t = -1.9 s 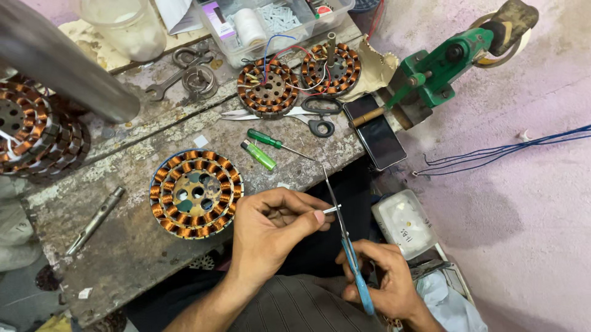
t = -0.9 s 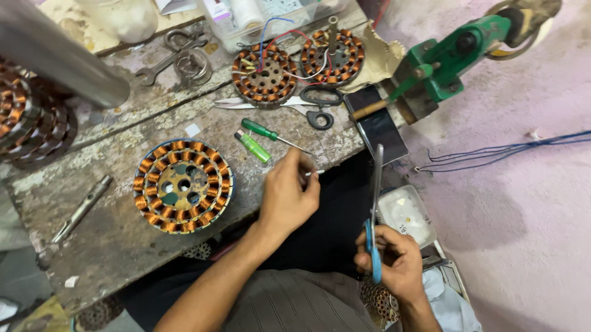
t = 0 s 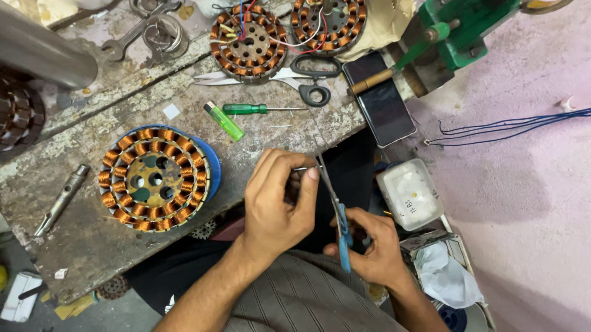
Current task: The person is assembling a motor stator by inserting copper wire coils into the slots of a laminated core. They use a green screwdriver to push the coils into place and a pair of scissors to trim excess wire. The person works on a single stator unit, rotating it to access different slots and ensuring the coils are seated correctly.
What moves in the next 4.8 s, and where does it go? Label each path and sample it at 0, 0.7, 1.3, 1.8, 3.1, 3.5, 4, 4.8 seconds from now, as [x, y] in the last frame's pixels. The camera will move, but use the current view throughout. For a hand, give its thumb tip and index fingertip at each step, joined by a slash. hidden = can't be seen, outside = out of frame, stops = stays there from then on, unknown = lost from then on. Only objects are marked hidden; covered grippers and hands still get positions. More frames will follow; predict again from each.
blue-handled scissors: [339, 214] [338, 212] [307, 120] stops
copper-wound stator: [155, 179] [155, 179] [155, 179] [155, 179] [139, 204] [135, 207] [131, 212] [136, 217]
white insulation sleeve: [307, 169] [293, 179] [264, 250] [268, 223] [182, 224] [187, 127] [148, 229] [149, 230]
left hand: [311, 167]/[309, 166] [306, 175]/[303, 174] [258, 265]/[249, 253] [263, 247]/[241, 222] [192, 254]/[75, 185] [190, 258]/[73, 188] [189, 267]/[61, 196] [188, 276]/[73, 201]
right hand: [326, 249]/[336, 222] [328, 246]/[335, 225] [313, 158]/[308, 145] [283, 226]/[283, 217] [193, 209]/[192, 207] [206, 140]/[216, 133] [162, 229]/[170, 220] [157, 234]/[169, 222]

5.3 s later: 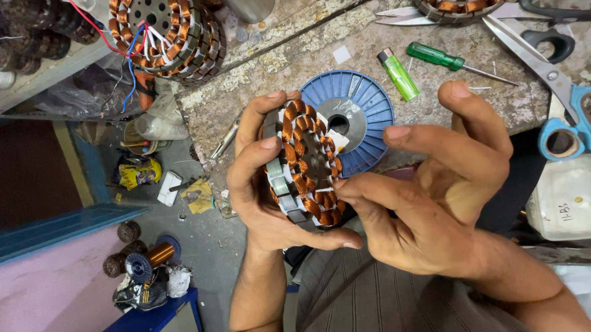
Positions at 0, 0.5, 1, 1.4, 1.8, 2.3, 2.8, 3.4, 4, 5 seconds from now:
white insulation sleeve: [325, 190] [326, 188] [325, 189] [324, 185] [323, 185] [322, 184] [321, 186] [321, 188] [322, 185] [313, 189]
left hand: [355, 246]/[277, 146] [355, 244]/[277, 145] [355, 244]/[277, 144] [354, 244]/[277, 143] [360, 238]/[281, 142] [355, 241]/[274, 147] [354, 244]/[274, 145] [356, 249]/[276, 145] [355, 259]/[279, 144] [346, 247]/[262, 149]
right hand: [334, 196]/[347, 187] [339, 193]/[350, 188] [331, 197]/[343, 186] [333, 188]/[343, 179] [325, 184]/[337, 177] [321, 194]/[344, 157] [327, 181]/[344, 177] [330, 188]/[340, 176] [328, 187]/[336, 177] [485, 140]/[501, 115]

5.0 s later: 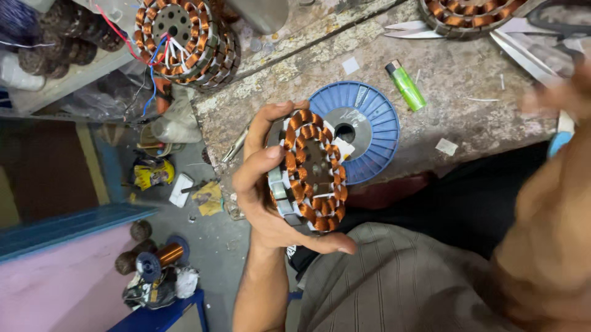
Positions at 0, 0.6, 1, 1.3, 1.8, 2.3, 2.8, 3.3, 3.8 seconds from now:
copper-wound stator: [308, 172] [307, 164] [308, 167] [310, 168] [312, 168] [307, 166] [310, 165] [315, 167] [319, 167]
green screwdriver: hidden [411, 237] [397, 254] [389, 246] [417, 239] [413, 233] [398, 234] [430, 214] [426, 251]
left hand: [353, 254]/[277, 155] [343, 245]/[269, 146] [348, 247]/[274, 150] [352, 246]/[278, 151] [353, 249]/[284, 150] [349, 247]/[274, 144] [359, 240]/[286, 145] [367, 232]/[294, 142] [371, 233]/[294, 145]
right hand: [495, 156]/[511, 133] [438, 254]/[379, 207] [376, 222]/[347, 208] [363, 228]/[358, 191] [378, 249]/[391, 201] [459, 250]/[375, 210] [363, 213]/[349, 181] [389, 201]/[407, 178] [376, 226]/[389, 205]

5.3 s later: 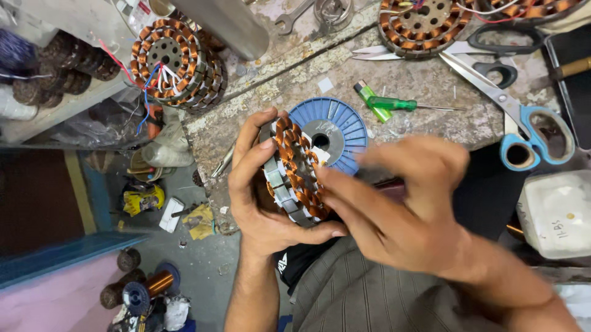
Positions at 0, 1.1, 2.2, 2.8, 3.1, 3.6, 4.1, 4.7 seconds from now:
copper-wound stator: [295, 170] [299, 175] [301, 168] [289, 180] [277, 166] [277, 166] [285, 177] [293, 178]
left hand: [345, 231]/[271, 148] [348, 234]/[273, 153] [352, 209]/[286, 172] [340, 225]/[286, 191] [326, 191]/[309, 187] [327, 201]/[305, 184] [310, 281]/[261, 199] [320, 273]/[266, 202]
right hand: [334, 195]/[331, 182] [304, 65]/[315, 51] [380, 225]/[386, 200] [349, 175]/[342, 164] [344, 177]/[330, 166] [341, 189]/[339, 178] [319, 188]/[320, 179] [318, 194]/[318, 182]

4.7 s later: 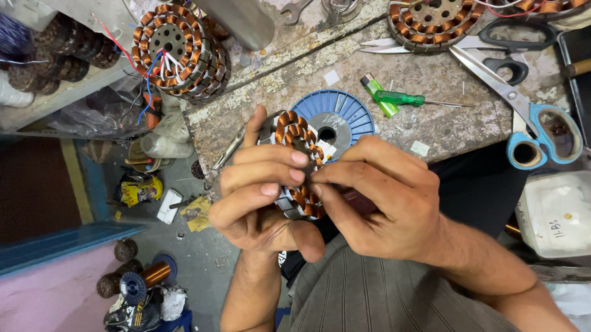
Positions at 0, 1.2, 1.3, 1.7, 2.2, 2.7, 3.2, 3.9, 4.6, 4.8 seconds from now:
copper-wound stator: [295, 165] [296, 168] [298, 168] [299, 166] [304, 166] [305, 163] [306, 165] [308, 166] [301, 161] [302, 159]
left hand: [319, 261]/[266, 188] [324, 263]/[266, 187] [327, 264]/[269, 187] [331, 262]/[274, 187] [335, 264]/[281, 183] [337, 264]/[280, 179] [342, 265]/[284, 178] [343, 266]/[284, 176] [326, 257]/[265, 176] [320, 255]/[265, 184]
right hand: [319, 182]/[320, 171] [321, 193]/[317, 173] [326, 190]/[325, 165] [325, 178]/[326, 169] [327, 174]/[325, 166] [324, 181]/[325, 168] [327, 182]/[326, 168] [332, 177]/[332, 160] [329, 178]/[329, 167] [331, 174]/[330, 160]

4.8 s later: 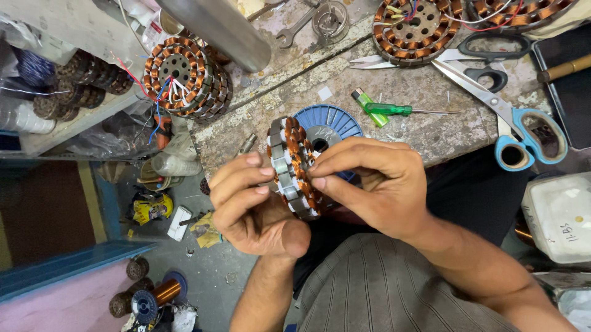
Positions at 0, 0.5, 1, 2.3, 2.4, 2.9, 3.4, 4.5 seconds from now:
left hand: [309, 250]/[260, 191] [306, 211]/[266, 191] [291, 211]/[263, 187] [279, 194]/[262, 184] stops
right hand: [321, 181]/[319, 168] [316, 175]/[317, 168] [315, 171]/[319, 160] [315, 168]/[318, 161] [314, 173]/[318, 164] [322, 184]/[315, 169] [313, 175]/[312, 163] [314, 173]/[311, 164]

